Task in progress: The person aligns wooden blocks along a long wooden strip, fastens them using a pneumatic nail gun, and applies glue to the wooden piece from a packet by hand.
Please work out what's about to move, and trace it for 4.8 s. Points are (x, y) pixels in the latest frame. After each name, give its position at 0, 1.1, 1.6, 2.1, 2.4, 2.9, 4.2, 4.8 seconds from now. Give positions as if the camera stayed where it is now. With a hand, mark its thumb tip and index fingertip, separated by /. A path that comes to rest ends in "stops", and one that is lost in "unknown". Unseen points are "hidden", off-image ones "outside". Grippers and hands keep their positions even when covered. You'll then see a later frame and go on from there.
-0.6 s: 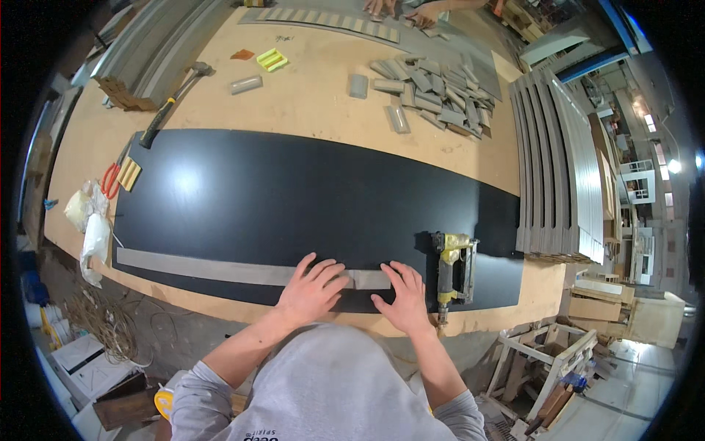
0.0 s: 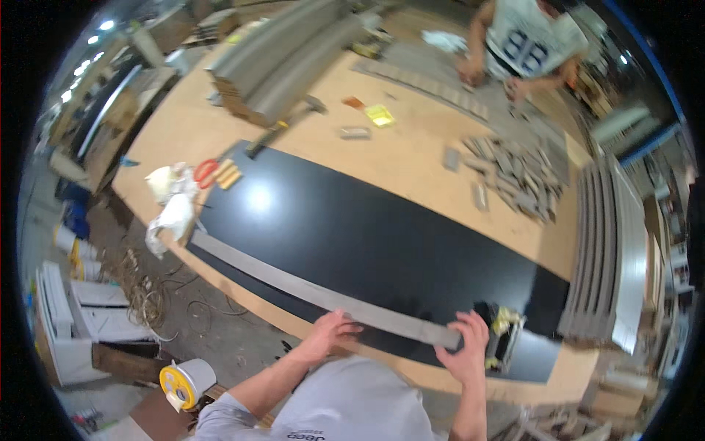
long wooden strip: (317, 295) (361, 284) (343, 287) (338, 278) (341, 271) (315, 258) (310, 266) (310, 266)
small rounded wooden block: (480, 197) (480, 197) (479, 202) (450, 304) (446, 350) (432, 331) (425, 345) (422, 340)
left hand: (340, 311)/(353, 311) (356, 292)/(360, 268) (323, 287)/(330, 266) (393, 306)/(404, 282) (402, 303)/(415, 285) (387, 300)/(398, 277) (412, 347)/(424, 328) (413, 339)/(424, 328)
right hand: (438, 347)/(449, 329) (445, 322)/(443, 325) (472, 213)/(487, 209) (445, 326)/(458, 306) (444, 362)/(452, 342) (417, 337)/(451, 321) (416, 359)/(433, 342) (409, 361)/(427, 343)

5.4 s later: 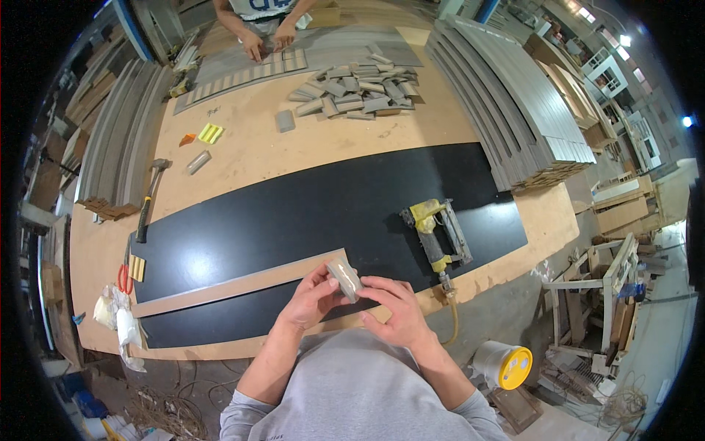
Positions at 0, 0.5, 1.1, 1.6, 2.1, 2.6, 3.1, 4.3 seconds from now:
small rounded wooden block: (345, 279) (352, 285) (387, 233) (379, 229) (353, 228) stops
white glue packet: (128, 327) (128, 327) (128, 327) (134, 326) (145, 318) (403, 244) (389, 221) (400, 234)
left hand: (336, 281)/(344, 261) (342, 290)/(344, 268) (183, 275)/(177, 275) (145, 325)/(137, 341) (156, 320)/(150, 317) (347, 289)/(342, 268) (329, 267)/(323, 255) (330, 242)/(328, 244)
right hand: (364, 316)/(362, 291) (359, 310)/(365, 277) (391, 250)/(399, 221) (391, 230)/(398, 204) (332, 270)/(332, 239) (436, 229)/(405, 219) (392, 210)/(400, 205) (417, 221)/(409, 214)

